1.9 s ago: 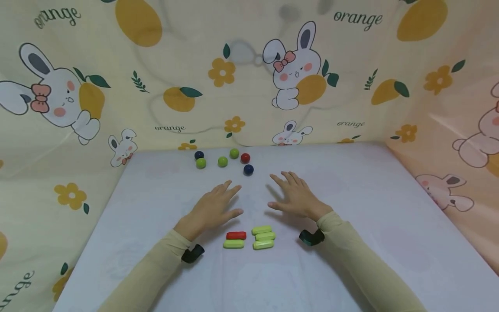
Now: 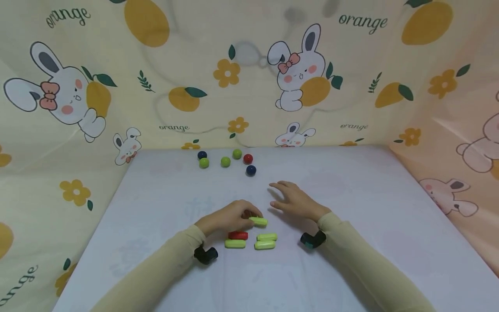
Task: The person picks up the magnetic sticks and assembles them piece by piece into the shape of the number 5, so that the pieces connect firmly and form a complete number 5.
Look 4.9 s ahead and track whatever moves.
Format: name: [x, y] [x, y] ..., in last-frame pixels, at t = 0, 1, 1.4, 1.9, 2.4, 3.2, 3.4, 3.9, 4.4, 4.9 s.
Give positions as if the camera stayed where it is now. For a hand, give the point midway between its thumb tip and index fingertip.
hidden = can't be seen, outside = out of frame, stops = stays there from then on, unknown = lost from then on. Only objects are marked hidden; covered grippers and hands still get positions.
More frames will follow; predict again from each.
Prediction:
light green magnetic stick: [259, 221] [235, 194] [237, 187] [237, 184] [240, 183] [245, 184] stops
dark blue magnetic ball: [251, 171] [251, 171] [251, 171] [255, 174] [257, 179] stops
left hand: [263, 220] [241, 194] [241, 187] [242, 184] [245, 183] [246, 184] [244, 183] [238, 182] [219, 170] [203, 162]
right hand: [274, 194] [260, 172] [254, 172] [259, 173] [260, 180] stops

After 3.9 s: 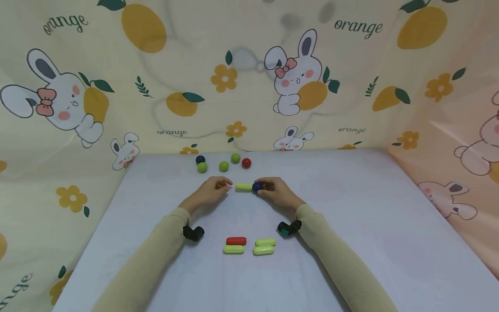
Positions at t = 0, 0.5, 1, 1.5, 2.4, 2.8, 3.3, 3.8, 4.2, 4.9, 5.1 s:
green magnetic ball: [202, 167] [202, 167] [202, 167] [202, 167] [203, 169] [201, 172] [202, 173] [211, 177] [216, 181] [225, 186] [229, 187]
left hand: [236, 186] [217, 174] [201, 166] [204, 162] [211, 169] [207, 171] [208, 171] [218, 176] [222, 180] [233, 185] [236, 187]

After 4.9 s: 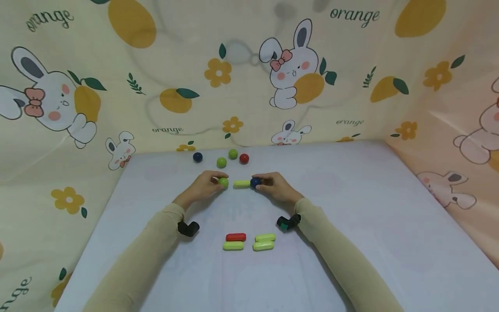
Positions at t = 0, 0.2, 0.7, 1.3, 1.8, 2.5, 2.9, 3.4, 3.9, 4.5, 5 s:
red magnetic stick: [235, 237] [235, 237] [235, 237] [235, 237] [235, 237] [235, 237] [235, 237] [235, 237] [238, 238] [236, 224] [229, 208]
left hand: [231, 182] [234, 183] [236, 183] [235, 183] [225, 180] [220, 188] [226, 197] [241, 222] [246, 234] [242, 224] [234, 205]

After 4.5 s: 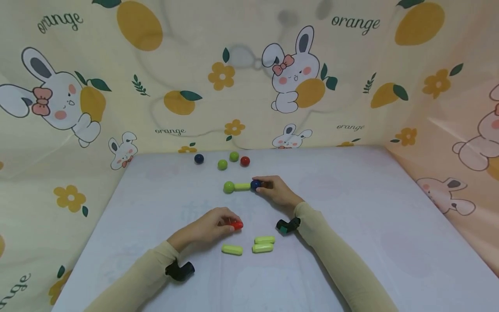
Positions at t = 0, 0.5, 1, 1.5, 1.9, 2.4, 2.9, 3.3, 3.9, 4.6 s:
red magnetic stick: [235, 225] [229, 210] [227, 203] stops
left hand: [242, 225] [235, 207] [232, 199] [232, 195] stops
right hand: [259, 185] [259, 185] [259, 185] [259, 185] [259, 185] [259, 184] [259, 184] [259, 185] [261, 179] [254, 160]

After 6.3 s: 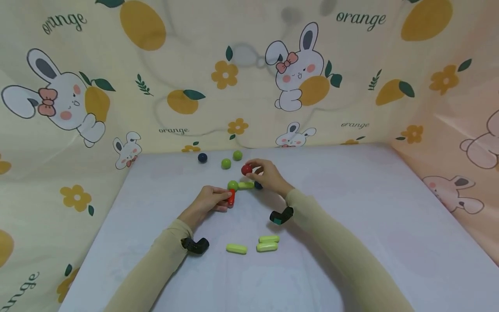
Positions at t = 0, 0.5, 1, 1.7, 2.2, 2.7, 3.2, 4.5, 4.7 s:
red magnetic ball: [246, 170] [242, 186] [236, 202] [231, 209] stops
right hand: [251, 170] [246, 186] [241, 203] [236, 211] [236, 206] [238, 207] [246, 198] [268, 227] [270, 234]

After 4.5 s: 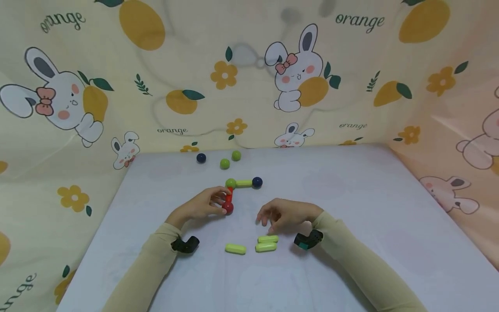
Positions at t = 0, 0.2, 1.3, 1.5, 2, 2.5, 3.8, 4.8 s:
light green magnetic stick: [267, 239] [267, 239] [267, 236] [265, 232] [262, 214] [254, 204] [246, 207] [244, 207]
right hand: [267, 228] [269, 234] [273, 238] [271, 233] [267, 215] [259, 204] [250, 207] [248, 206]

